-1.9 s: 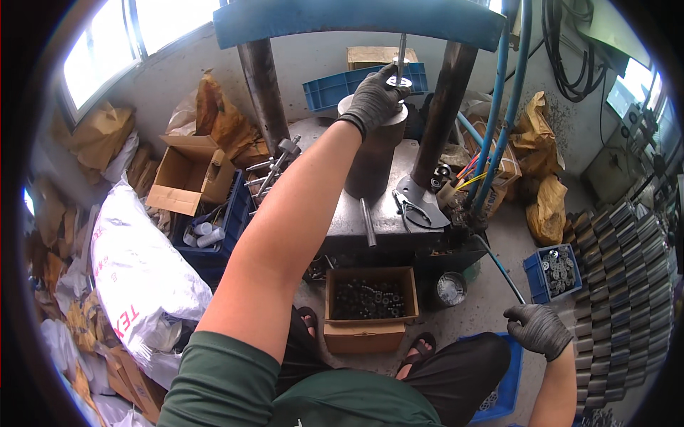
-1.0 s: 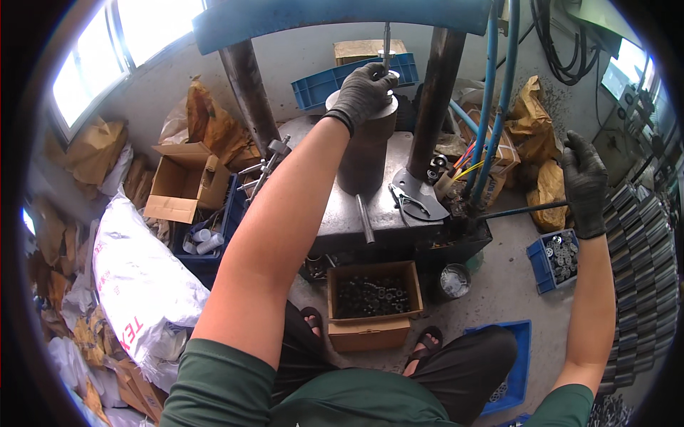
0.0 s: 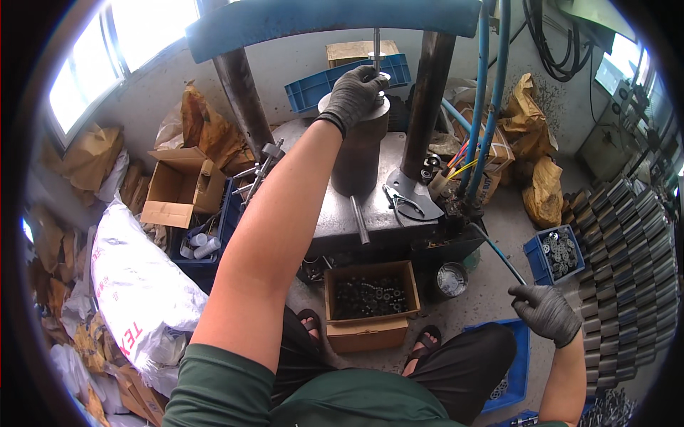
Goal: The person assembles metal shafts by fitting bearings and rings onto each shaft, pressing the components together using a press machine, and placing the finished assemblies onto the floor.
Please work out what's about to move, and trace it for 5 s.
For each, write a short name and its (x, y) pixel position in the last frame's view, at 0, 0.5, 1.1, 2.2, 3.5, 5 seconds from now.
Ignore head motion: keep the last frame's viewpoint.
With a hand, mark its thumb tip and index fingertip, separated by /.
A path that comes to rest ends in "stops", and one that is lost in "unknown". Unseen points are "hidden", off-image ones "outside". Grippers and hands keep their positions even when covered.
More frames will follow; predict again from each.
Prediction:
blue press lever with ball knob: (503, 259) (502, 254) (523, 227) (520, 248) stops
metal shaft with round rotor: (377, 73) (375, 72) (376, 73) (362, 327) (380, 288) (561, 415)
left hand: (390, 80)/(383, 76) (386, 80)/(380, 77) (390, 83)/(383, 75) (375, 307)/(393, 298) (384, 282)/(382, 260) (353, 262)/(358, 252)
right hand: (519, 307)/(514, 295) (520, 301)/(515, 289) (566, 189)/(565, 178) (431, 286)/(412, 287) (394, 299)/(395, 287) (562, 412)/(570, 410)

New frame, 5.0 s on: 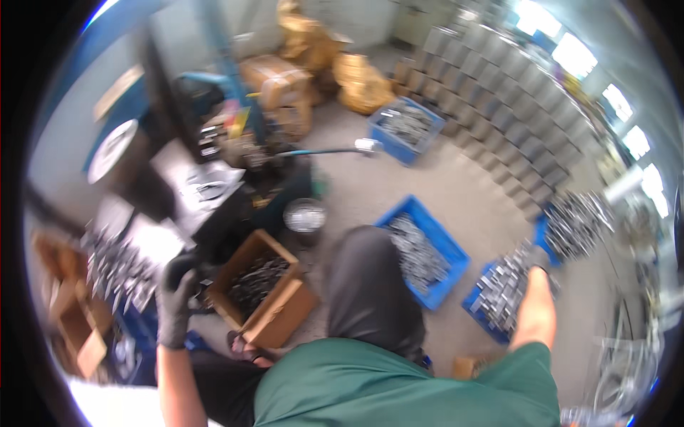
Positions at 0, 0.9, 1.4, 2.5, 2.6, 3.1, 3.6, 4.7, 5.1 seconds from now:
metal shaft with round rotor: hidden (101, 242) (105, 248) (164, 224) (166, 224) (166, 222) (165, 224) (166, 227) (172, 230)
small metal bearing ring: hidden hidden hidden hidden hidden hidden (224, 261) (144, 112) (131, 123)
left hand: (197, 269)/(198, 257) (107, 262)/(110, 256) (111, 243)/(109, 241) (172, 226)/(168, 221) (174, 226)/(171, 223) (173, 221)/(175, 220) (174, 221)/(180, 225) (182, 224)/(184, 222) (191, 236)/(185, 228)
right hand: (529, 253)/(536, 246) (316, 248)/(310, 243) (314, 248)/(309, 240) (276, 288)/(266, 278) (274, 290)/(264, 281) (286, 273)/(280, 265) (234, 259)/(227, 255) (148, 112)/(153, 100) (224, 205)/(237, 203)

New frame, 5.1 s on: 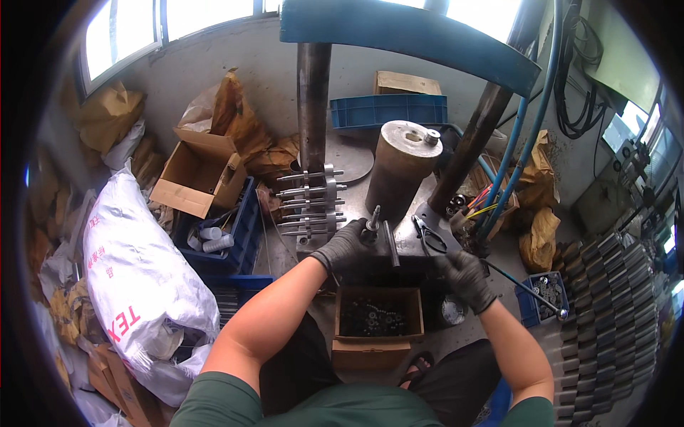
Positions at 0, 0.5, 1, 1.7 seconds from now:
metal shaft with round rotor: (371, 226) (365, 204) (424, 102) (430, 109)
left hand: (375, 243)/(374, 233) (383, 226)/(378, 206) (434, 118)/(430, 101) (443, 122)/(438, 107)
right hand: (438, 258)/(442, 263) (407, 322)/(402, 312) (412, 328)/(406, 323) (425, 343)/(417, 336)

